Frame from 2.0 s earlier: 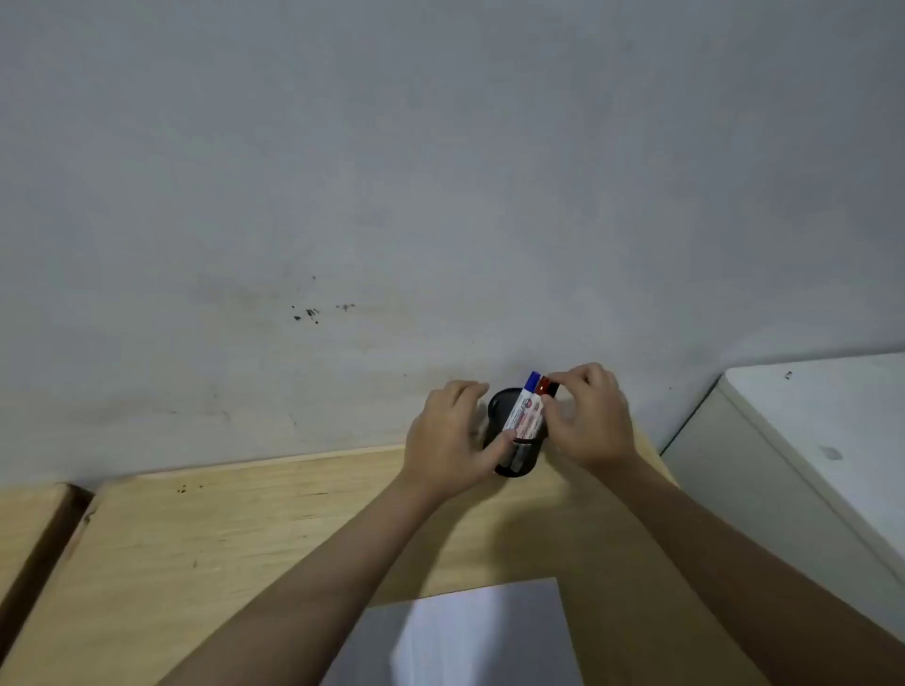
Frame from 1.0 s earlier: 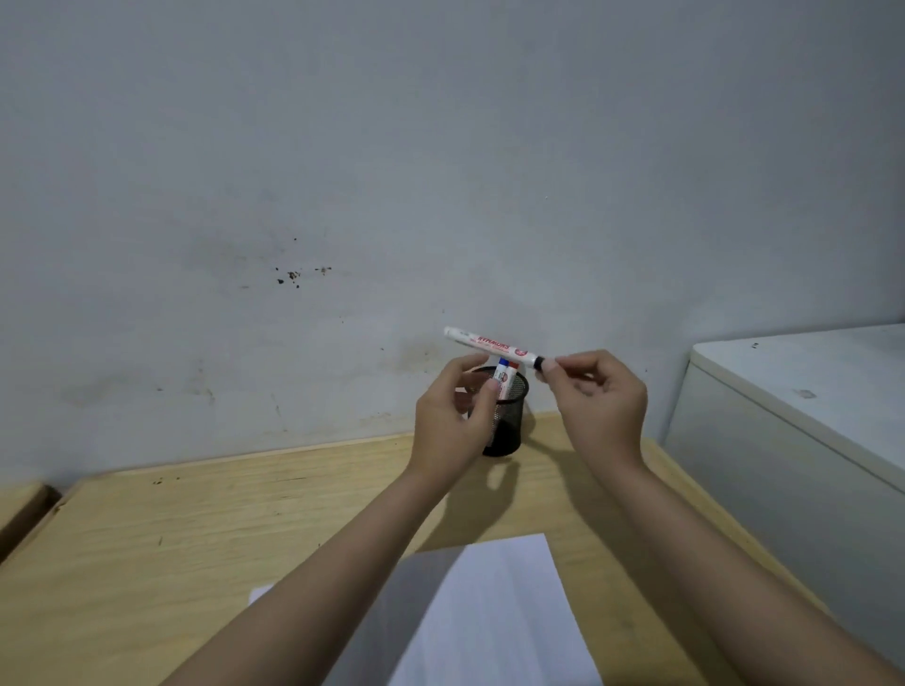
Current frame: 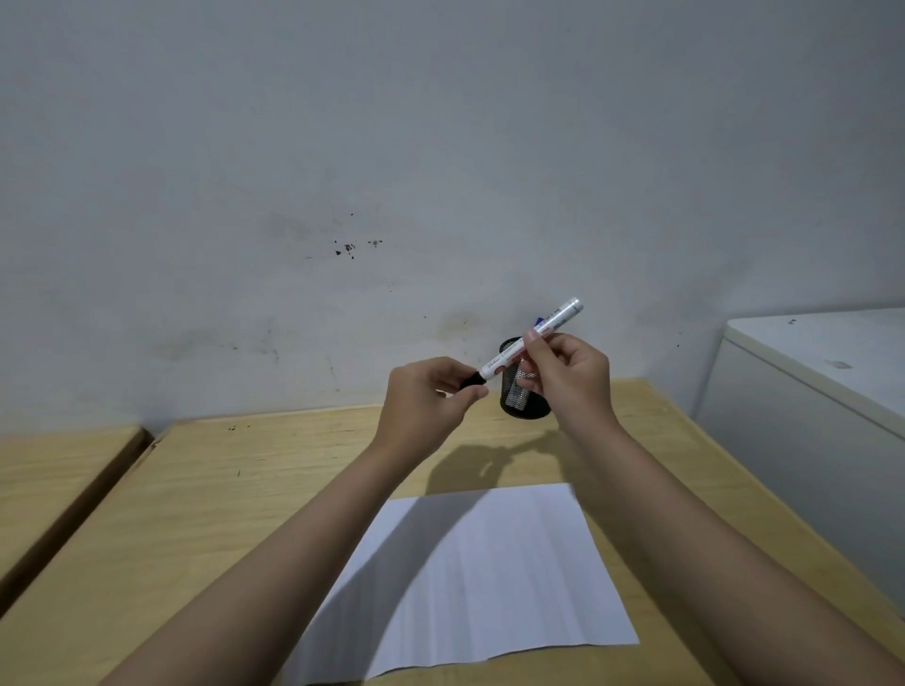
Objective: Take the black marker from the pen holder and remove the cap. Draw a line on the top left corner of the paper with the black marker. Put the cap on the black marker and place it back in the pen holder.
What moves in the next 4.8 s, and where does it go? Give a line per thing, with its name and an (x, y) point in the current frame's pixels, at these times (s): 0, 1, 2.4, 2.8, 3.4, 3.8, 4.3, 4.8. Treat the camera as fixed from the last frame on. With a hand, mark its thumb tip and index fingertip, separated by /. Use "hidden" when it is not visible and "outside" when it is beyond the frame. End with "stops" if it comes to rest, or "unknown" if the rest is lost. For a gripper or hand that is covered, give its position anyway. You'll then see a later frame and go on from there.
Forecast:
black whiteboard marker: (529, 339) (496, 377) (370, 492) (365, 494) (382, 480) (423, 440) (476, 425) (498, 422)
black marker cap: (472, 382) (377, 462) (373, 458) (373, 458) (373, 458) (373, 458) (403, 431) (432, 426)
left hand: (485, 388)/(480, 379) (370, 471)/(378, 461) (326, 545)/(322, 509) (327, 544)/(321, 508) (327, 546)/(320, 512) (366, 460)/(367, 430) (396, 436)/(392, 430) (425, 433)/(425, 423)
right hand: (528, 329)/(521, 347) (473, 388)/(471, 388) (342, 503)/(343, 498) (336, 505)/(336, 498) (356, 484)/(351, 482) (400, 433)/(392, 432) (450, 420)/(443, 417) (467, 417)/(460, 417)

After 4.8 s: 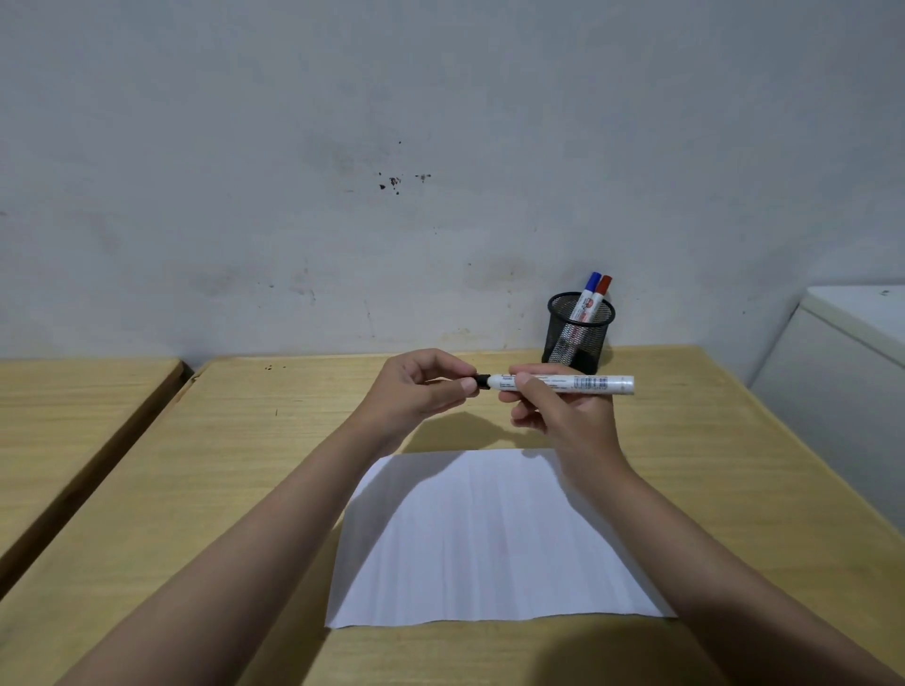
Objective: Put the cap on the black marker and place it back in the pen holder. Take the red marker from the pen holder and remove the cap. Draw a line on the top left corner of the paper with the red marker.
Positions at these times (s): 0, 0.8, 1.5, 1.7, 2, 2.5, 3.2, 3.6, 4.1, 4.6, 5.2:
black whiteboard marker: (557, 383) (572, 309) (596, 325) (587, 324) stops
black marker cap: (479, 382) (551, 302) (617, 288) (605, 283) stops
red whiteboard marker: (584, 324) (584, 324) (584, 324) (584, 324) (583, 302) (516, 279) (484, 333) (470, 345) (488, 356) (440, 412) (420, 444)
red marker cap: (604, 284) (604, 284) (604, 284) (604, 284) (593, 269) (554, 327) (412, 392) (400, 395) (368, 423) stops
left hand: (470, 388)/(472, 378) (545, 292)/(543, 285) (583, 314)/(556, 299) (584, 314)/(556, 299) (583, 314)/(553, 298) (533, 296)/(530, 276) (414, 410)/(413, 396) (412, 399)/(413, 393) (362, 424)/(374, 415) (347, 435)/(343, 415) (365, 489)/(360, 461)
right hand: (518, 375)/(512, 375) (566, 313)/(569, 305) (604, 293)/(623, 278) (599, 289)/(603, 284) (579, 271)/(592, 269) (547, 341)/(568, 340) (486, 311)/(481, 334) (428, 351)/(427, 373) (458, 368)/(455, 386) (398, 428)/(402, 427) (369, 457)/(387, 444)

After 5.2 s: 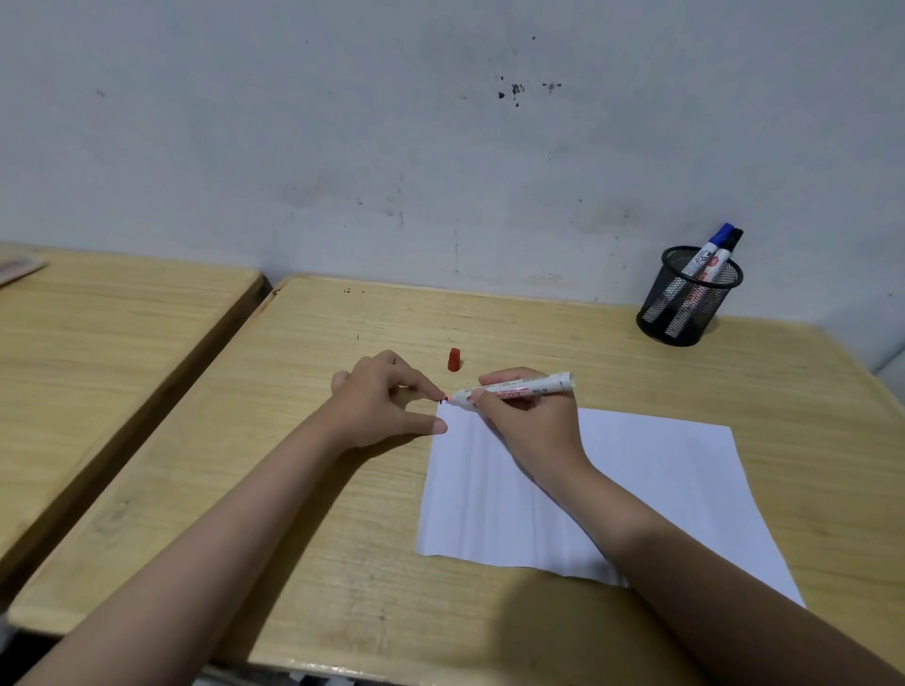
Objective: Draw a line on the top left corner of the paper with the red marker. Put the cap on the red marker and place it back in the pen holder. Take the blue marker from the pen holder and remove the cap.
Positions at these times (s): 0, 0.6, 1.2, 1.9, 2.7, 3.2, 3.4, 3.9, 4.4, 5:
red whiteboard marker: (512, 389) (510, 390) (537, 376) (593, 349) (683, 292) (786, 227) (737, 274) hidden hidden (709, 287)
red marker cap: (454, 359) (454, 359) (454, 359) (500, 337) (626, 277) (835, 176) (769, 241) hidden hidden (750, 246)
blue whiteboard marker: (686, 276) (686, 276) (686, 276) (686, 276) (686, 276) (686, 276) (686, 276) (687, 268) (707, 210) (665, 241)
blue marker cap: (723, 233) (723, 233) (723, 233) (723, 233) (723, 233) (723, 233) (723, 233) (718, 227) (775, 229) (670, 270)
left hand: (453, 426)/(449, 397) (452, 425)/(446, 394) (454, 383)/(451, 362) (489, 343)/(496, 330) (631, 271)/(633, 267) (714, 255)/(681, 228) (712, 271)/(684, 259) (709, 271)/(684, 254) (706, 232)/(721, 208) (642, 281)/(642, 270)
right hand: (465, 394)/(479, 383) (466, 395)/(473, 386) (499, 375)/(502, 370) (551, 338)/(555, 333) (645, 305)/(672, 256) (794, 212)/(845, 157) (749, 254)/(766, 230) (712, 226)/(720, 223) (770, 241)/(791, 225) (662, 240)/(648, 252)

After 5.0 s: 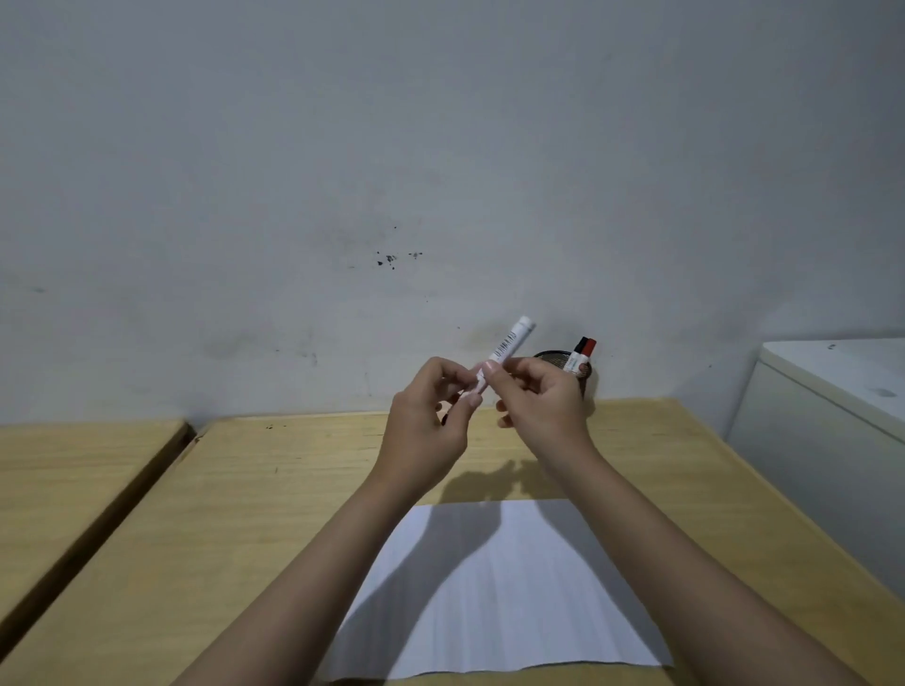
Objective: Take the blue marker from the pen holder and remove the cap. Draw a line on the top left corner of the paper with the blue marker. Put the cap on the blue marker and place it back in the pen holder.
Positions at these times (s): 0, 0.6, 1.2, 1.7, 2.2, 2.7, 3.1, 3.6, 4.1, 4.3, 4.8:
blue whiteboard marker: (496, 359) (471, 380) (480, 405) (452, 469) (423, 499) (414, 501) (413, 500) (412, 500) (457, 471) (469, 460) (482, 451)
blue marker cap: (502, 380) (419, 427) (368, 465) (368, 476) (368, 476) (368, 476) (368, 476) (368, 476) (371, 470) (370, 461) (411, 450)
left hand: (478, 393)/(473, 385) (429, 431)/(428, 418) (364, 468)/(374, 458) (350, 481)/(355, 460) (355, 542)/(355, 517) (357, 543)/(356, 516) (357, 543)/(354, 517) (357, 544)/(354, 517) (376, 475)/(386, 453) (378, 467)/(380, 461) (415, 456)/(417, 442)
right hand: (490, 361)/(486, 369) (442, 384)/(440, 407) (450, 417)/(451, 431) (401, 476)/(411, 474) (370, 517)/(389, 506) (368, 511)/(380, 511) (369, 511)/(379, 512) (365, 516)/(380, 516) (421, 459)/(427, 463) (433, 450)/(438, 455) (444, 445)/(451, 450)

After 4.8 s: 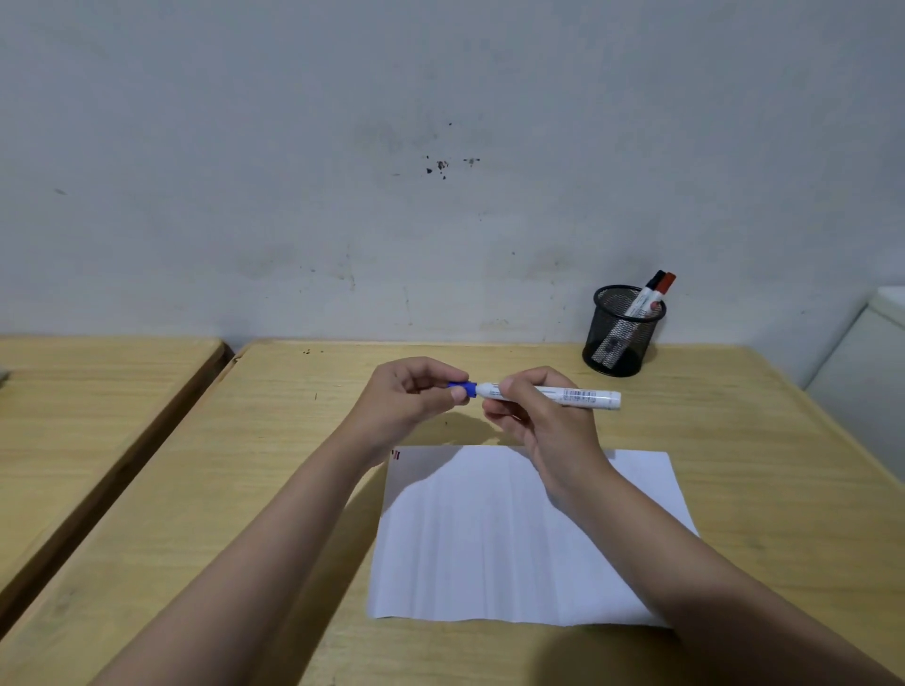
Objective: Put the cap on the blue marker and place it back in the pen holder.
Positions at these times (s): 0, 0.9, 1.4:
blue whiteboard marker: (540, 395) (588, 347) (655, 266)
blue marker cap: (462, 389) (537, 344) (677, 213)
left hand: (466, 396)/(470, 381) (545, 345)/(550, 327) (626, 309)/(608, 290)
right hand: (498, 385)/(508, 392) (591, 360)/(589, 343) (649, 259)/(680, 196)

